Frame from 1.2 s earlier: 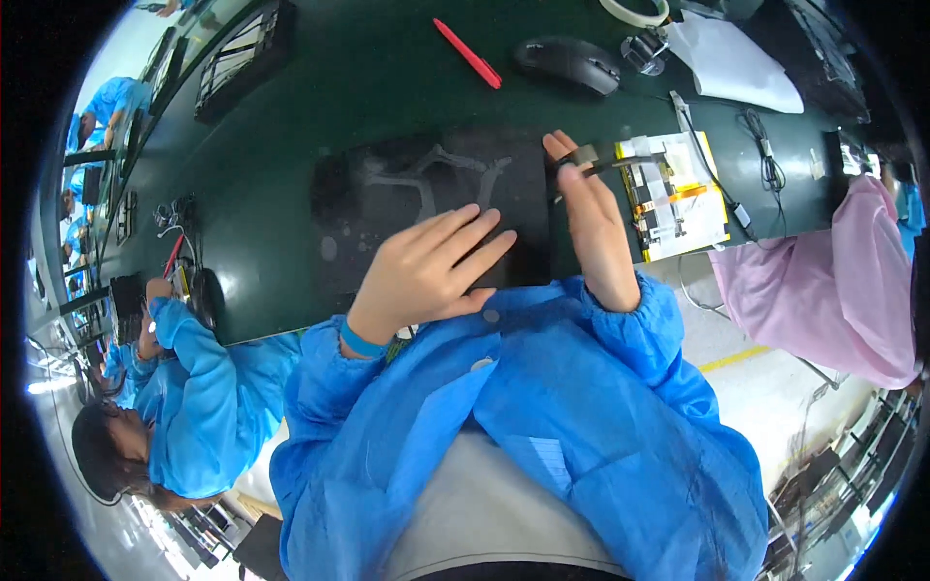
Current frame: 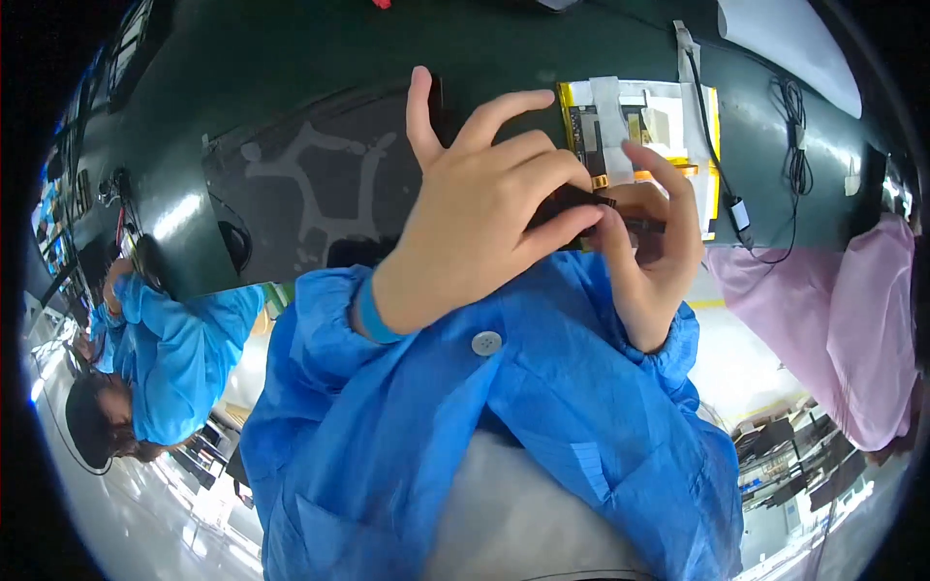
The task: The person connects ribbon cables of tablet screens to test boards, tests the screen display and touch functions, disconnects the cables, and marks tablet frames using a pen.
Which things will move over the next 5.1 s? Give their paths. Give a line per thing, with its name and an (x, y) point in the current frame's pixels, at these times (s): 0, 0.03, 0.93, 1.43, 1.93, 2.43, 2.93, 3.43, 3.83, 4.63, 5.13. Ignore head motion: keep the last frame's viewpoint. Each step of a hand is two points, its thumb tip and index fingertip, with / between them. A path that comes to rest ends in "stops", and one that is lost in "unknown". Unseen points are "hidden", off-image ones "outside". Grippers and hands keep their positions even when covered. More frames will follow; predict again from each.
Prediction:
black ribbon cable: (584, 198) (587, 196) (532, 170) (544, 169) hidden hidden hidden hidden hidden (584, 192) hidden
left hand: (566, 192)/(562, 176) (586, 205)/(572, 194) (550, 154)/(534, 159) (555, 157)/(539, 159) (585, 209)/(573, 190) (606, 199)/(583, 180) (616, 198)/(602, 179) (656, 219)/(635, 207) (613, 212)/(610, 199) (575, 191)/(580, 182) (563, 188)/(570, 177)
right hand: (600, 216)/(619, 155) (603, 216)/(625, 151) (616, 196)/(622, 163) (590, 208)/(585, 172) (657, 200)/(663, 178) (661, 165)/(660, 156) (661, 167)/(665, 165) (666, 182)/(660, 183) (634, 203)/(645, 195) (640, 220)/(639, 187) (634, 220)/(627, 181)

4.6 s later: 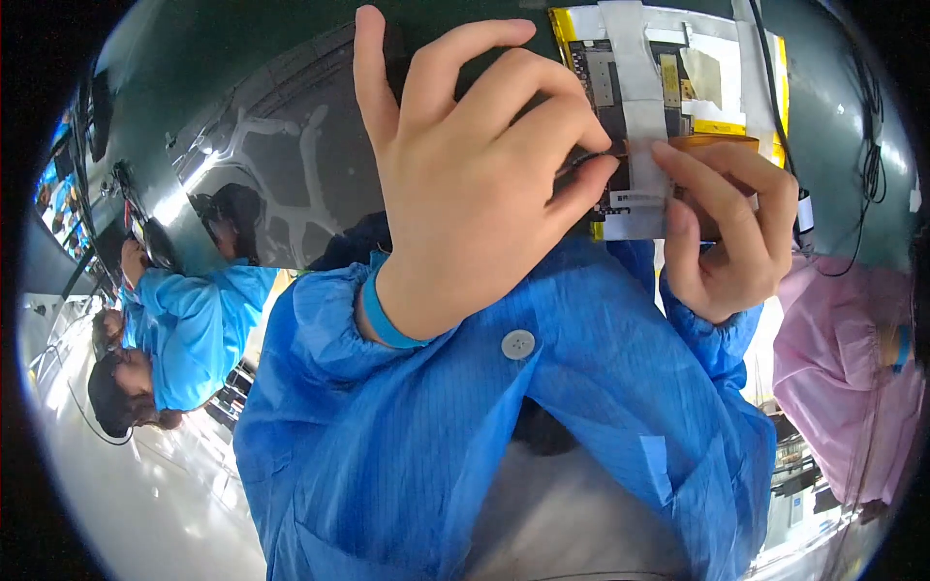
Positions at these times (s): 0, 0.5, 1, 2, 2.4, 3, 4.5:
black tablet screen: (291, 160) (291, 160) (291, 160) (291, 160) (291, 160) (346, 156) (269, 225)
black ribbon cable: (573, 166) hidden hidden (548, 173) (399, 147) stops
white test cable connector: hidden hidden hidden hidden (496, 212) hidden (508, 149)
left hand: (573, 157)/(575, 147) (558, 152)/(563, 139) (563, 153)/(570, 137) (534, 174)/(564, 119) (181, 214)/(156, 185) (206, 227)/(189, 198) (347, 118)/(238, 36)
right hand: (665, 202)/(665, 158) (658, 201)/(648, 147) (653, 202)/(649, 145) (663, 202)/(643, 147) (732, 116)/(700, 46) (760, 100)/(732, 51) (572, 246)/(516, 160)

